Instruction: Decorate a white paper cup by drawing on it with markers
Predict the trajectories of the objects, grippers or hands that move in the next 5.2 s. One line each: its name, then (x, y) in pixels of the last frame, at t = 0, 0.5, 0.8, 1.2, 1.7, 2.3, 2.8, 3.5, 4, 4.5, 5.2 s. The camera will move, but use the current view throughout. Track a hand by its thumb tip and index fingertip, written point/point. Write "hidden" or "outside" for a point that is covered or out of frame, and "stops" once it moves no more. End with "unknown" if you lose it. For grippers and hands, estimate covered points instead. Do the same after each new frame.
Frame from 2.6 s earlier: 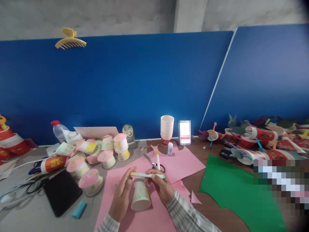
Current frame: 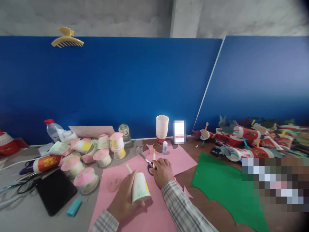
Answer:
white paper cup with drawings: (141, 188) (140, 188) (141, 187) (131, 188) (136, 191) (136, 192) (135, 190) (132, 186) (131, 187) (139, 174) (136, 175)
white marker with yellow end: (154, 157) (155, 156) (152, 161) (149, 168) (147, 176) (150, 172) (150, 175) (173, 160) (139, 190) (154, 182) (150, 184)
yellow marker cap: (154, 150) (144, 154) (140, 163) (136, 175) (133, 185) (137, 184) (135, 183) (117, 172) (123, 171) (125, 176) hidden
left hand: (145, 203)/(135, 171) (145, 204)/(136, 171) (145, 209)/(134, 169) (136, 188)/(134, 172) (136, 186)/(136, 178) (139, 186)/(139, 182) (138, 184)/(139, 183) (118, 174)/(121, 169) (123, 173)/(125, 171) (129, 178)/(130, 173) (141, 188)/(126, 166)
right hand: (152, 167)/(150, 162) (166, 157)/(161, 157) unknown

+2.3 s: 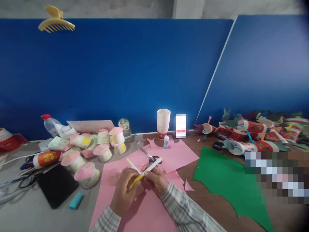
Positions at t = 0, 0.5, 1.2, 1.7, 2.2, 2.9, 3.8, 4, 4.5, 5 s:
white paper cup with drawings: (137, 186) (136, 185) (133, 180) (132, 181) (140, 169) (137, 170) (137, 174) stops
white marker with yellow end: (152, 167) (151, 170) (175, 154) (140, 185) (155, 177) (152, 179) (157, 185) (157, 183) stops
yellow marker cap: (138, 179) (136, 178) (117, 167) (123, 166) (126, 171) hidden (128, 161) (128, 160) (128, 160) (123, 164)
left hand: (140, 180)/(140, 177) (139, 178)/(140, 177) (118, 169)/(121, 163) (123, 168)/(126, 166) (130, 173)/(131, 168) (142, 183)/(127, 161) (140, 180)/(131, 162) stops
right hand: (145, 172)/(143, 170) (143, 176)/(141, 172) (169, 150)/(163, 150) (138, 183)/(131, 180) (151, 170)/(151, 171) (148, 174)/(148, 173) (147, 178)/(142, 177) (148, 177)/(145, 180) stops

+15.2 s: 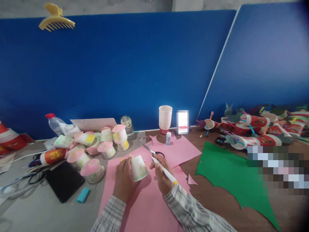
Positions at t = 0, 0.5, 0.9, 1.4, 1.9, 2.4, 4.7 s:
white marker with yellow end: (165, 171) (157, 175) (151, 183) (157, 177) (163, 171) (158, 177) (157, 178)
right hand: (157, 164)/(154, 157) (155, 171)/(149, 159) (150, 176)/(141, 165) unknown

